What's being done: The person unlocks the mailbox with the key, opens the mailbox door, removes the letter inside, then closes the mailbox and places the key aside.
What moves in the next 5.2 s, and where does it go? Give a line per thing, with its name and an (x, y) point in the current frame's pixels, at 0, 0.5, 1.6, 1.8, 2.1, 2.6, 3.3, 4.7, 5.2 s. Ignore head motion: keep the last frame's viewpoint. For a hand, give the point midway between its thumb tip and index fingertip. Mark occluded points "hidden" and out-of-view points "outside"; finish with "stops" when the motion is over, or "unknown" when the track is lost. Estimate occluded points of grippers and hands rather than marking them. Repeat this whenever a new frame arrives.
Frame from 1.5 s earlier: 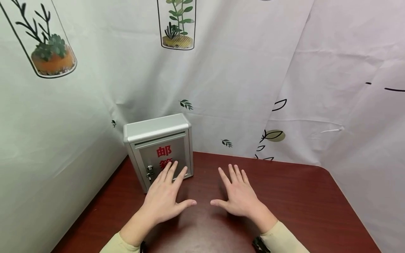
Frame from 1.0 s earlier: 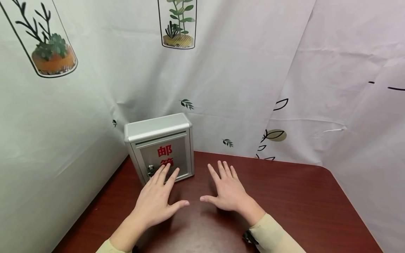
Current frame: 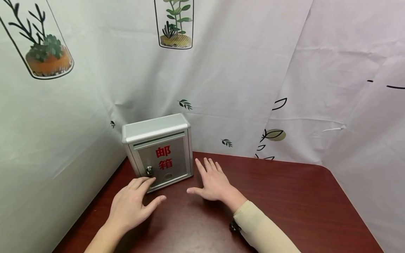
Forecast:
silver metal mailbox: (159, 153) (159, 153) (159, 152) (159, 152) (159, 152) (159, 152) (159, 152) (176, 152) (187, 152)
bunch of black-headed keys: (149, 172) (149, 172) (149, 172) (149, 172) (149, 172) (149, 172) (149, 172) (162, 170) (172, 169)
left hand: (155, 190) (136, 186) (132, 169) (132, 170) (132, 169) (132, 172) (131, 168) (147, 166) (157, 163)
right hand: (189, 175) (187, 165) (184, 152) (184, 153) (186, 152) (186, 153) (187, 154) (203, 157) (213, 158)

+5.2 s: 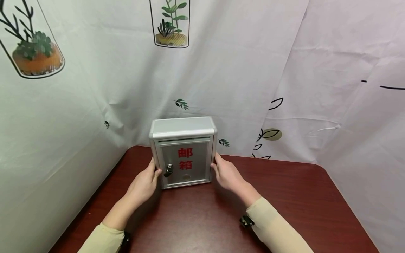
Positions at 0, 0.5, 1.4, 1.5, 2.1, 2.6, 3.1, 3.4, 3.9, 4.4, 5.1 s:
silver metal mailbox: (184, 153) (197, 152) (217, 154) (219, 154) (224, 155) stops
bunch of black-headed keys: (168, 170) (180, 169) (197, 169) (198, 169) (203, 170) stops
left hand: (153, 164) (166, 162) (185, 161) (187, 161) (191, 161) stops
right hand: (209, 158) (222, 162) (241, 167) (242, 167) (247, 167) (249, 168) (249, 170) (249, 175) (245, 179) (229, 181) (207, 173)

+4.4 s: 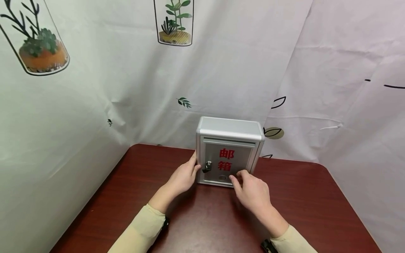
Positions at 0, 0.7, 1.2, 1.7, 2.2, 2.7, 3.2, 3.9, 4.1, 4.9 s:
right hand: (232, 179) (210, 171) (206, 170) (206, 171) (206, 172) (204, 172) (204, 170) (201, 170) stops

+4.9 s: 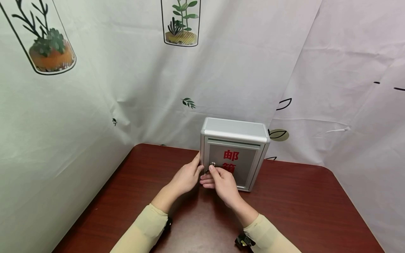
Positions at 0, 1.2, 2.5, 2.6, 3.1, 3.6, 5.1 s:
bunch of black-headed keys: (211, 169) (210, 170) (219, 196) (222, 198) (234, 204) (251, 214) (278, 219)
right hand: (203, 171) (203, 173) (215, 201) (217, 203) (231, 209) (247, 216) (273, 219)

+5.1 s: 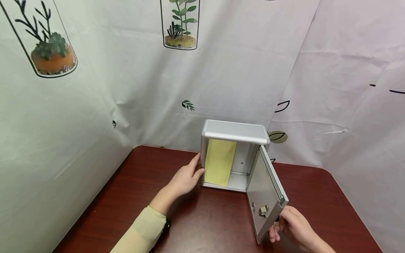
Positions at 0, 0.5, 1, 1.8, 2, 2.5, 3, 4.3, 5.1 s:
yellow envelope: (220, 162) (220, 162) (220, 162) (220, 162) (226, 157) (226, 155) (226, 155) (228, 160) (230, 163)
left hand: (199, 163) (200, 163) (214, 170) (219, 161) (219, 159) (219, 156) (218, 155) (216, 156) (218, 163)

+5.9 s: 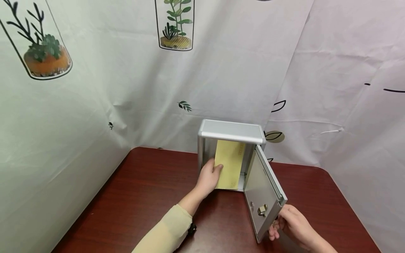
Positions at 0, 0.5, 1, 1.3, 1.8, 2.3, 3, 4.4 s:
yellow envelope: (229, 165) (223, 171) (207, 178) (195, 178) (175, 172) (164, 172) (159, 176) (160, 182)
left hand: (219, 167) (212, 175) (196, 181) (185, 181) (165, 174) (154, 174) (149, 177) (143, 184)

